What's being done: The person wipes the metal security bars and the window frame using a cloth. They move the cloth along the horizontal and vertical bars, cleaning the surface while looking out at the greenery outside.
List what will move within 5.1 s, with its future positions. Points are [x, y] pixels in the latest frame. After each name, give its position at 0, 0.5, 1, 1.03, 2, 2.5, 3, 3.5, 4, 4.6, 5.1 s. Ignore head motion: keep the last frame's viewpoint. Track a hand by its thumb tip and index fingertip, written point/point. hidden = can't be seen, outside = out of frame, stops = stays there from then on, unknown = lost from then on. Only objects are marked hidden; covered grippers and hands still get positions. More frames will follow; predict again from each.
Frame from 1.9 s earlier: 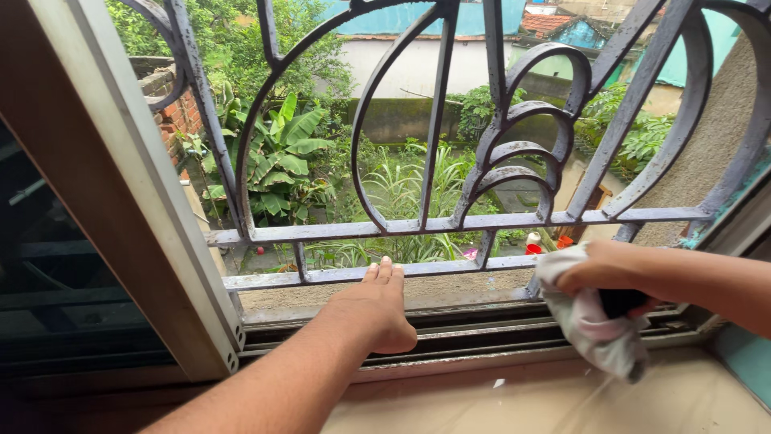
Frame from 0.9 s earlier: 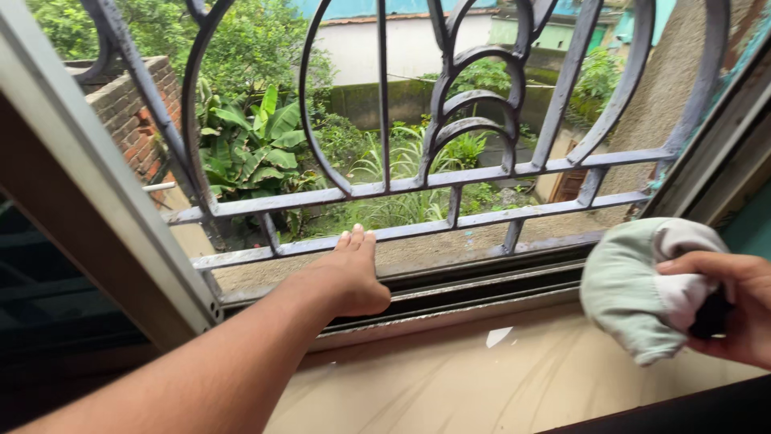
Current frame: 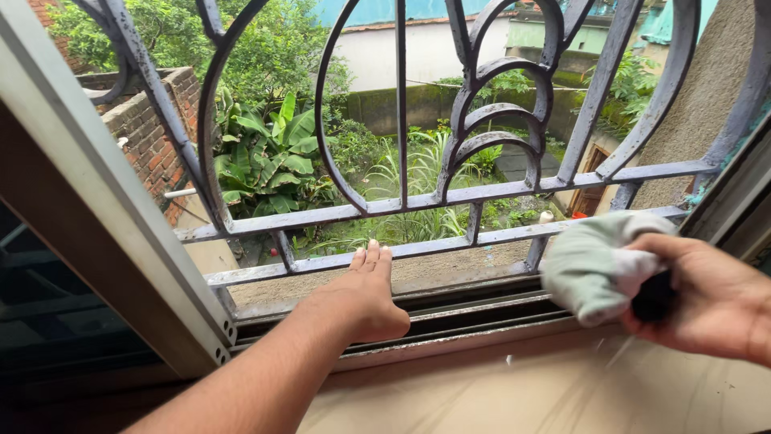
pale green and grey cloth: [606, 268] [478, 299] [633, 224] [622, 224] [490, 256] [617, 227] [533, 254] [641, 228] [529, 276] [663, 256] [599, 279]
left hand: [390, 315]/[383, 246] [396, 317]/[381, 244] [393, 324]/[379, 246] [393, 323]/[378, 246] [389, 324]/[376, 248] [384, 331]/[375, 250] stops
right hand: [632, 244]/[620, 254] [490, 263]/[492, 265] [653, 197]/[641, 219] [640, 200]/[631, 220] [509, 226]/[505, 243] [631, 217]/[617, 236] [545, 230]/[547, 239] [637, 223]/[623, 236] [547, 249]/[552, 254] [660, 233]/[661, 239] [609, 259]/[614, 259]

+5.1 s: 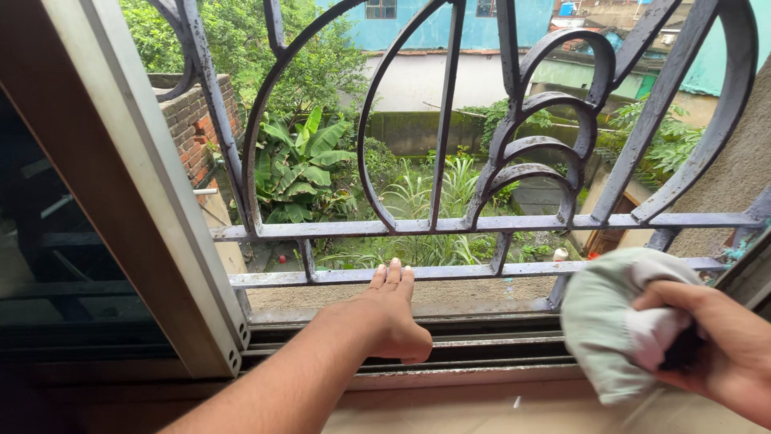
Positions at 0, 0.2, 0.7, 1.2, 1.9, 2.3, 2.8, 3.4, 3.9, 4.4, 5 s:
pale green and grey cloth: [626, 323] [680, 317] [676, 312] [695, 255] [711, 246] [712, 267] [604, 261] [631, 71] [598, 289] [636, 143] [639, 210]
left hand: [405, 354]/[402, 267] [407, 347]/[402, 266] [476, 330]/[436, 244] [494, 295]/[484, 233] [486, 310]/[479, 228] [482, 306]/[477, 208] [486, 315]/[464, 206] [480, 309]/[468, 202] [483, 311]/[468, 199] [490, 322]/[470, 208] [492, 319]/[466, 197]
right hand: [639, 304]/[643, 305] [685, 301]/[681, 308] [702, 300]/[697, 299] [709, 237]/[708, 241] [705, 229]/[701, 238] [687, 260]/[692, 264] [630, 255]/[632, 245] [581, 132]/[609, 53] [595, 350]/[582, 273] [590, 206]/[621, 131] [632, 249]/[636, 161]

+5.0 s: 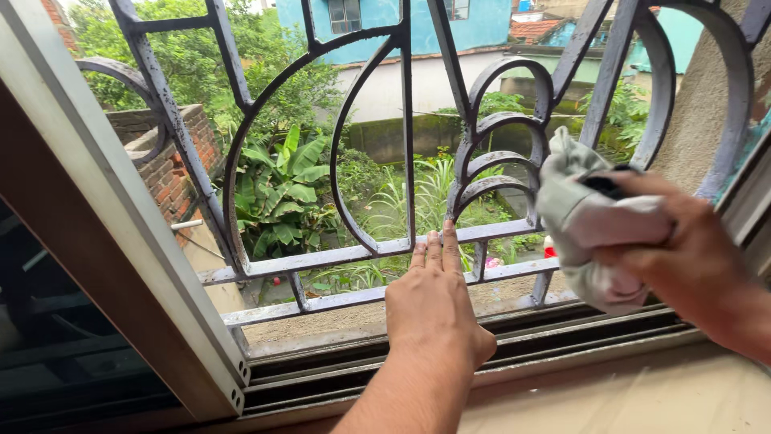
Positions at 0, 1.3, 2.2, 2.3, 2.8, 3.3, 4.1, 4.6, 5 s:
pale green and grey cloth: [596, 223] [471, 168] [628, 173] [618, 140] [614, 276] [555, 283] [499, 288] [455, 306] [415, 316]
left hand: [476, 339]/[439, 226] [362, 316]/[335, 238] [359, 333]/[345, 253] [359, 334]/[346, 254] [353, 344]/[344, 252] [356, 355]/[348, 256] [352, 347]/[341, 253] [381, 305]/[405, 300] [385, 379]/[432, 388]
right hand: [595, 260]/[588, 178] [458, 237]/[444, 159] [543, 250]/[552, 193] [555, 227]/[573, 168] [602, 298]/[625, 257] [555, 325]/[547, 256] [515, 266]/[521, 262] [450, 307]/[449, 287] [409, 338]/[405, 296]

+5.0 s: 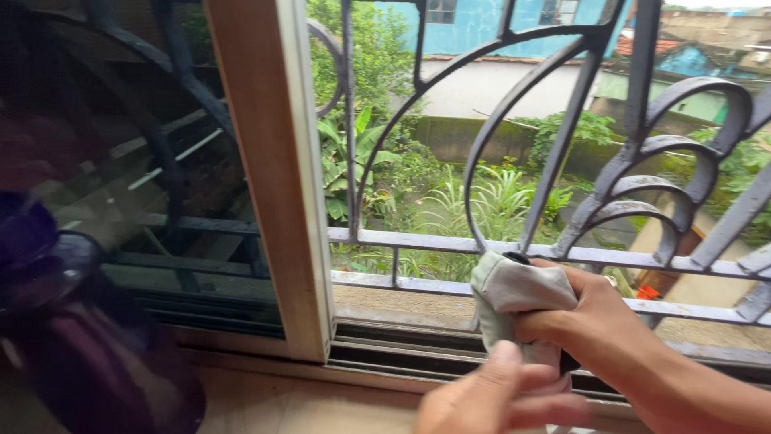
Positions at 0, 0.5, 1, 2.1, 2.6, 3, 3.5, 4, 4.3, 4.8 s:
pale green and grey cloth: [524, 307] [400, 234] [395, 257] [440, 286] [472, 297] [447, 292] [454, 294] [564, 334] [632, 299] [648, 278]
left hand: [493, 360]/[530, 382] [376, 341]/[363, 323] [381, 384]/[368, 357] [364, 333]/[361, 319] [377, 322]/[382, 306] [390, 305]/[402, 296] [370, 308]/[384, 294] [431, 275]/[409, 250] [467, 310]/[437, 230] [440, 311]/[439, 231]
right hand: [518, 328]/[513, 286] [421, 294]/[378, 222] [425, 289]/[388, 255] [443, 316]/[421, 271] [471, 323]/[423, 271] [446, 304]/[410, 268] [443, 301]/[423, 279] [582, 349]/[544, 298] [631, 306]/[637, 280] [645, 296]/[642, 272]

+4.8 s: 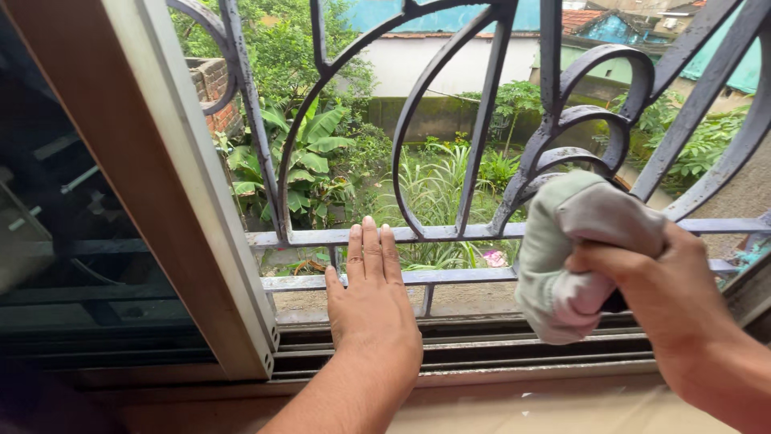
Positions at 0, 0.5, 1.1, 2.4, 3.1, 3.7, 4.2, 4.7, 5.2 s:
pale green and grey cloth: [581, 251] [606, 302] [574, 277] [539, 312] [495, 292] [438, 298] [455, 245] [473, 282] [429, 275]
right hand: [578, 270]/[576, 245] [606, 318]/[606, 263] [560, 287]/[559, 265] [548, 334]/[504, 260] [495, 302]/[475, 275] [475, 337]/[446, 247] [470, 303]/[461, 202] [454, 286]/[431, 265] [469, 310]/[443, 250]

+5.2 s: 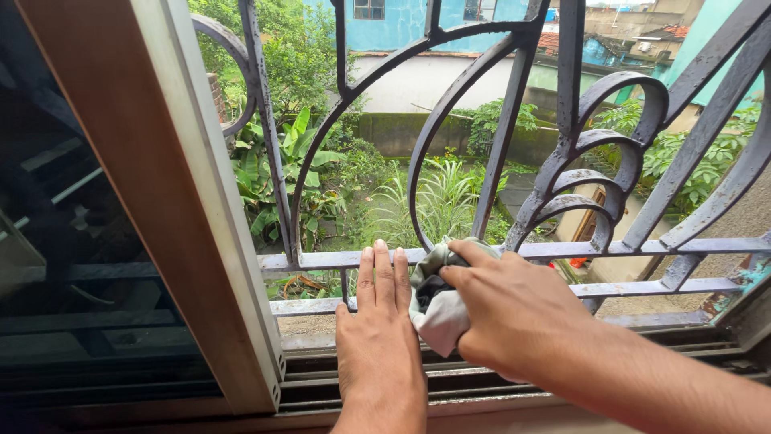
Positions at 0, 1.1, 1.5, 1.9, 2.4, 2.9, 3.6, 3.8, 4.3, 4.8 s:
pale green and grey cloth: [441, 299] [591, 313] [567, 314] [608, 331] [644, 306] [631, 305] [631, 301] [662, 341] [674, 299] [671, 301]
left hand: [397, 344]/[393, 249] [405, 364]/[391, 249] [406, 356]/[391, 245] [427, 362]/[432, 251] [564, 324]/[572, 249] [586, 349]/[569, 258] [588, 356]/[571, 254] [591, 359]/[571, 255] [603, 373]/[571, 261] [598, 372]/[573, 264]
right hand: [484, 336]/[454, 273] [599, 326]/[561, 266] [572, 329]/[540, 265] [621, 336]/[606, 299] [649, 331]/[622, 249] [630, 303]/[617, 268] [637, 306]/[609, 254] [673, 345]/[638, 292] [682, 311]/[647, 246] [672, 302]/[648, 269]

